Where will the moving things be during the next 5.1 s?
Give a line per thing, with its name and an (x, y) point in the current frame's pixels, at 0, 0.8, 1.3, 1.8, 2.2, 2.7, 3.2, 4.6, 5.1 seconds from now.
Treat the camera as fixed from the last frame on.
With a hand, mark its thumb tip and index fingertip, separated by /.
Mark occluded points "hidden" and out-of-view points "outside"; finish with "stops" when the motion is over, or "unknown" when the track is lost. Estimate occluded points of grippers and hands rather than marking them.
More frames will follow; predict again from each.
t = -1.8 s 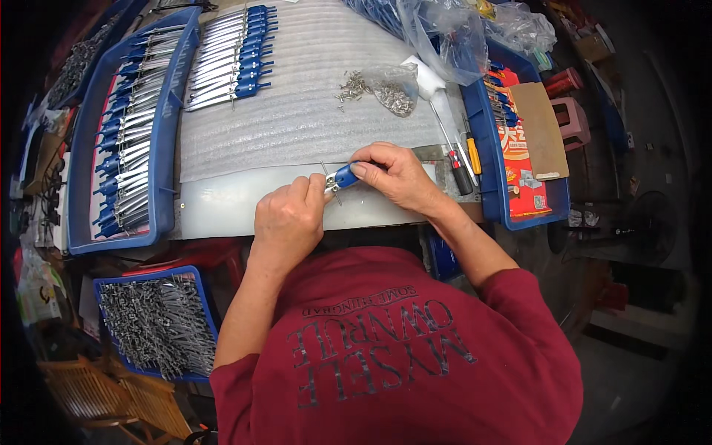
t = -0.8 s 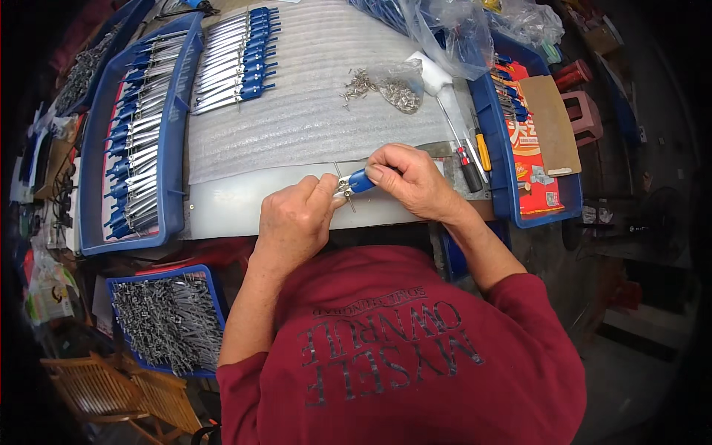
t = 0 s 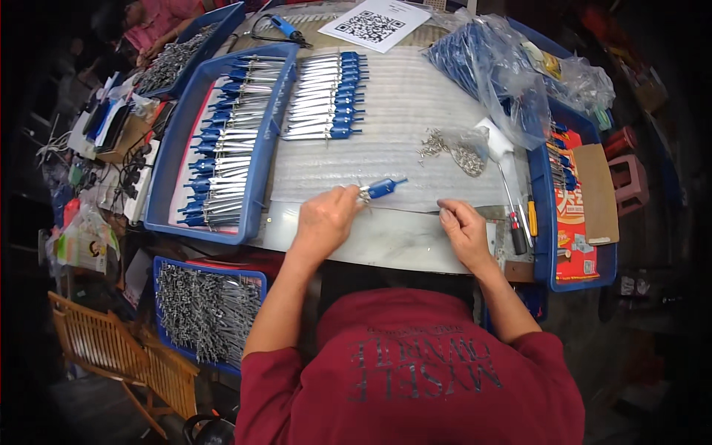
metal drawing compass with blue cap: (360, 196) (318, 140) stops
bare metal compass body: hidden hidden hidden hidden hidden hidden hidden (211, 263) (349, 232)
left hand: (356, 207)/(355, 194) (317, 147)/(318, 135) (315, 149)/(317, 134) (313, 169)/(310, 161) (177, 213)/(168, 208) (190, 303)/(186, 303) (196, 276)/(192, 268) (187, 260)/(187, 254) (335, 218)/(340, 217)
right hand: (443, 214)/(440, 204) (437, 221)/(435, 216) (437, 221)/(434, 215) (443, 217)/(439, 212) (443, 217)/(440, 212) (449, 211)/(445, 202) (453, 209)/(449, 201) (420, 224)/(415, 219) (362, 260)/(366, 251)

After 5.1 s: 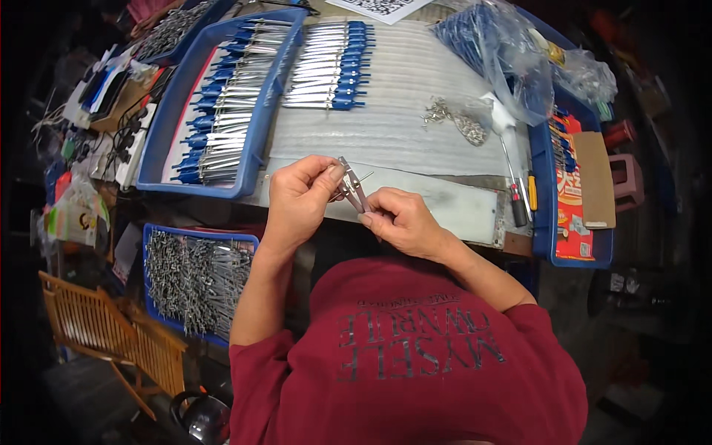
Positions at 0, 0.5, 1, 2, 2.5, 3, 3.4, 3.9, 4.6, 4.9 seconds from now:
bare metal compass body: (353, 188) (369, 192) (383, 199) (387, 202) (391, 207) (392, 208) (391, 207) (393, 209) (396, 213) (401, 214)
left hand: (340, 170)/(344, 171) (349, 171)/(353, 162) (374, 187)/(381, 178) (383, 192)/(388, 180) (385, 195)/(388, 191) (387, 199)/(390, 193) (384, 197)/(387, 189) (389, 201)/(390, 195) (392, 204)/(395, 197) (396, 206)/(401, 199)
right hand: (364, 219)/(369, 210) (380, 214)/(381, 220) (388, 217)/(378, 226) (399, 192)/(392, 192) (397, 195)/(395, 195) (398, 198)/(401, 199) (398, 196)/(397, 199) (398, 197)/(401, 203) (406, 188)/(407, 191) (407, 184)/(405, 184)

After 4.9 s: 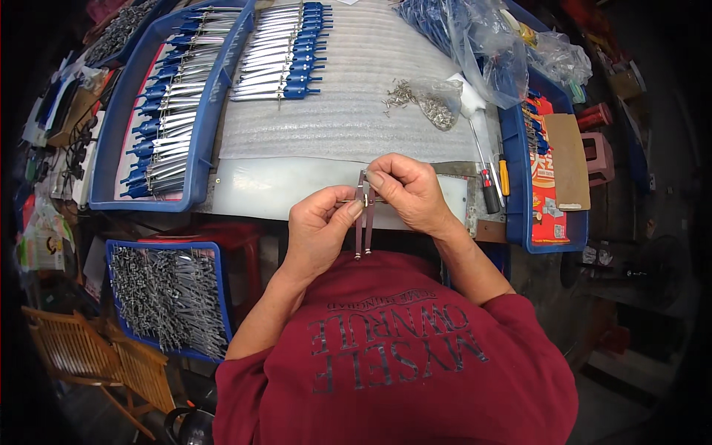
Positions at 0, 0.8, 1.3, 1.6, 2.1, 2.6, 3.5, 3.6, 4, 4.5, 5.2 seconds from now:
bare metal compass body: (365, 212) (365, 211) (365, 210) (365, 212) (368, 209) (368, 201) (362, 193) (363, 192) (364, 192) (353, 186) (356, 194)
left hand: (358, 204)/(364, 195) (360, 205)/(364, 194) (357, 205)/(361, 194) (359, 205)/(363, 198) (364, 196)/(367, 190) (363, 187)/(367, 185) (365, 193)/(368, 202) (365, 193)/(368, 202) (365, 195)/(370, 204) (348, 191)/(349, 184) (355, 208)/(354, 186)
right hand: (369, 179)/(367, 178) (375, 175)/(370, 178) (373, 176)/(368, 173) (375, 176)/(371, 177) (372, 161)/(371, 167) (372, 152)/(370, 159) (378, 157)/(375, 164) (378, 158)/(375, 164) (381, 159)/(376, 164) (387, 161)/(384, 180) (386, 179)/(388, 193)

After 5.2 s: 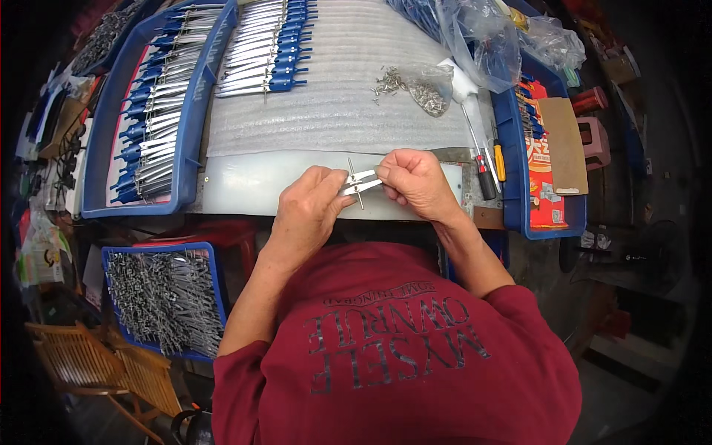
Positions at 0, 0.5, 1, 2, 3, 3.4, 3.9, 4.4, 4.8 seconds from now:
bare metal compass body: (347, 186) (352, 191) (356, 193) (355, 190) (354, 190) (356, 190) (356, 189) (359, 193) (358, 196)
right hand: (377, 169)/(381, 183) (380, 179)/(381, 187) (371, 191)/(367, 194) (366, 192)/(366, 192) (364, 196)/(367, 193) (367, 196)/(370, 192) (367, 197)/(365, 188) (373, 202)/(371, 194) (384, 179)/(374, 179)

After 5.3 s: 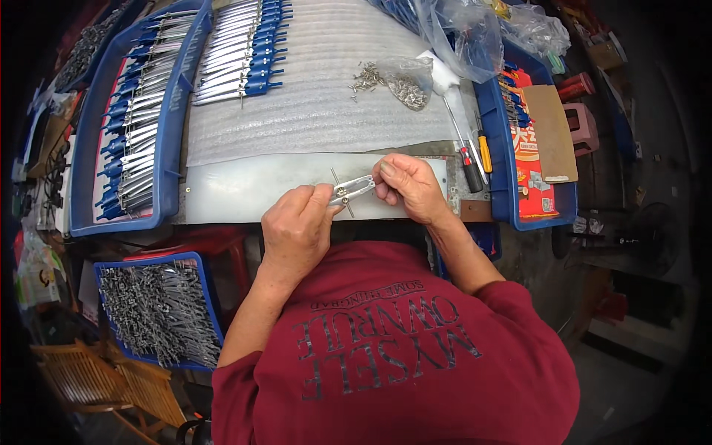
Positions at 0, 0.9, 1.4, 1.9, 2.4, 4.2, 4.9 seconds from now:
bare metal compass body: (336, 196) (339, 188) (345, 184) (347, 173) (335, 163) (342, 168) (343, 179)
blue plastic compass cap: hidden hidden hidden hidden hidden (404, 130) (396, 156)
left hand: (335, 206)/(328, 192) (334, 200)/(334, 181) (341, 194)/(342, 176) (343, 184)/(343, 169) (330, 174)/(332, 160) (337, 175)/(338, 159) (342, 189)/(340, 171)
right hand: (383, 164)/(372, 179) (365, 174)/(369, 185) (368, 168)/(372, 179) (370, 160)/(376, 174) (432, 88)/(431, 96) (417, 102)/(412, 107) (414, 135)/(411, 146)

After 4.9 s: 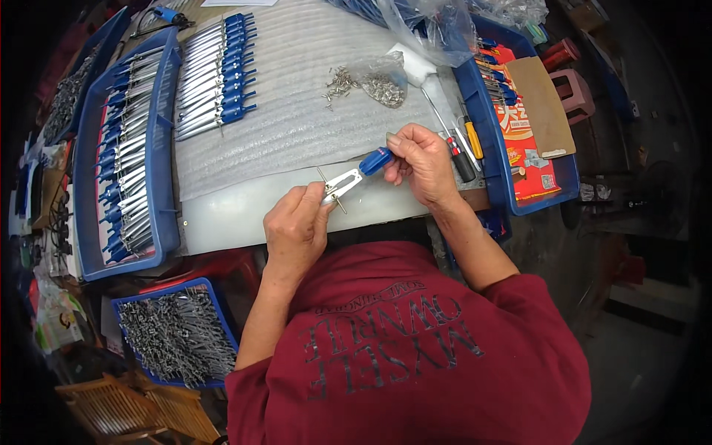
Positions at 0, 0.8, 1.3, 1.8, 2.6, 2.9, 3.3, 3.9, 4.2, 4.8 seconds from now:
bare metal compass body: (327, 192) (324, 196) (326, 198) (328, 200) (328, 207) (329, 206) (336, 216) (336, 221) stops
blue plastic compass cap: (377, 160) (373, 165) (372, 171) (360, 181) (354, 191) (356, 190) (365, 205) (365, 213) (363, 215) (362, 218)
right hand: (391, 137)/(391, 147) (388, 141)/(393, 159) (386, 144)/(394, 164) (375, 158)/(379, 173) (366, 171)/(369, 190) (369, 179)/(366, 180) (371, 223)/(362, 191) (373, 233)/(363, 200) (369, 234)/(360, 206) (368, 234)/(358, 208)

